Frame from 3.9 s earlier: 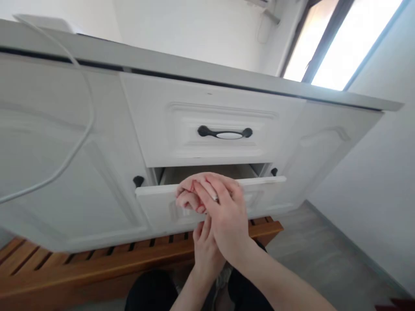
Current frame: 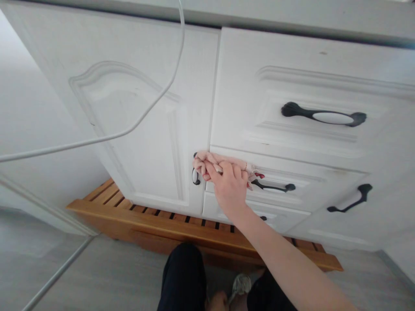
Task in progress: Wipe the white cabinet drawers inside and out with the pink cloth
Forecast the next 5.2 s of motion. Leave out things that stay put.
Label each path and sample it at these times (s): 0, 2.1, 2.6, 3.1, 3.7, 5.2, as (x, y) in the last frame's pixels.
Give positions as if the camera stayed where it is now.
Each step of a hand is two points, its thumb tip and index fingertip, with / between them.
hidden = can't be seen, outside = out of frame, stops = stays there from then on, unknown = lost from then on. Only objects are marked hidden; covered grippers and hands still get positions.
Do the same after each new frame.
pink patterned cloth: (217, 166) (259, 172) (329, 183) (303, 202) (329, 173) (264, 201)
left hand: (234, 303)/(231, 302) (228, 306)/(226, 306) stops
right hand: (210, 174)/(205, 165) (253, 182)/(249, 181) (320, 186)/(312, 186) (304, 205)/(293, 201) (329, 185)/(347, 170) (263, 203)/(256, 195)

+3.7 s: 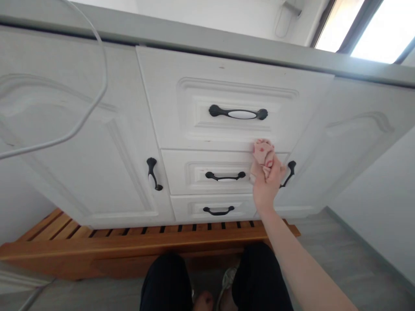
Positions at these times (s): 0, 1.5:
pink patterned cloth: (262, 157) (226, 192)
right hand: (262, 166)/(272, 153) (226, 194)/(218, 188)

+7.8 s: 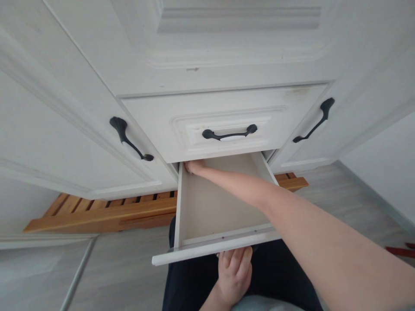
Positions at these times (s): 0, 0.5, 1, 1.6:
pink patterned cloth: (188, 167) (184, 196) hidden hidden
right hand: (183, 161)/(181, 162) (188, 200)/(188, 199) unknown

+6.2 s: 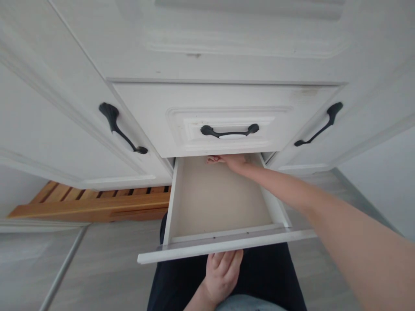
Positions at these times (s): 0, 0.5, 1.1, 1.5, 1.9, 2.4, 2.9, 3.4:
pink patterned cloth: (214, 160) (218, 222) (230, 160) (237, 184) (247, 216) (146, 245) (203, 237) (259, 226)
white drawer with black handle: (224, 212) (222, 212) (220, 216) (220, 213) (223, 214) (223, 214) (224, 218) (219, 221)
left hand: (235, 258)/(242, 251) (234, 259)/(242, 253) (231, 258)/(240, 253) (233, 258)/(241, 253) (235, 258)/(243, 252) (235, 261)/(241, 257) (233, 260)/(239, 261) (231, 262)/(239, 260)
right hand: (218, 153)/(214, 157) (222, 218)/(217, 217) (225, 155)/(227, 162) unknown

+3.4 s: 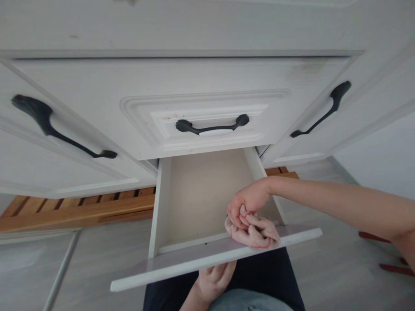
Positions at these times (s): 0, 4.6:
right hand: (247, 221)/(245, 228) (248, 229)/(243, 231)

